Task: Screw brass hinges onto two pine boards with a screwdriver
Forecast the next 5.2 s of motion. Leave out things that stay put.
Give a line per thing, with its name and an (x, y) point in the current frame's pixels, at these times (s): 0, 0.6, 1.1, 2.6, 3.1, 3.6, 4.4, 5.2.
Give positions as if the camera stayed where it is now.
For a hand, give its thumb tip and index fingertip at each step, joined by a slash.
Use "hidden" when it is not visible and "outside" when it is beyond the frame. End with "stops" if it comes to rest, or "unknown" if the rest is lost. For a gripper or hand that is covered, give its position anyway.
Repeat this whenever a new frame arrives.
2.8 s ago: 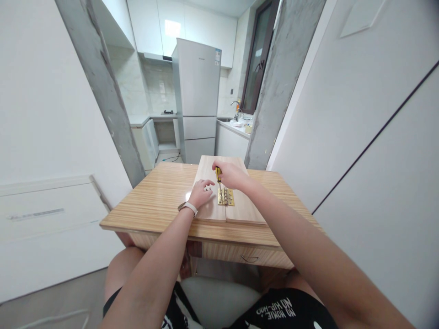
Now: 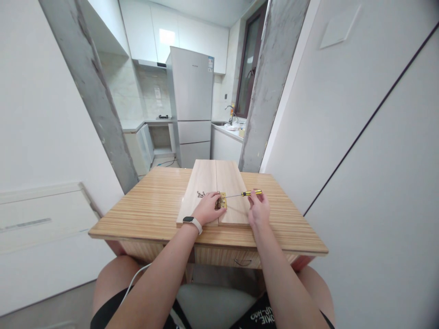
yellow and black screwdriver: (245, 194) (233, 188) (227, 188) hidden (224, 185) stops
right hand: (252, 190)/(255, 191) (243, 170)/(238, 179) (232, 167)/(229, 176) unknown

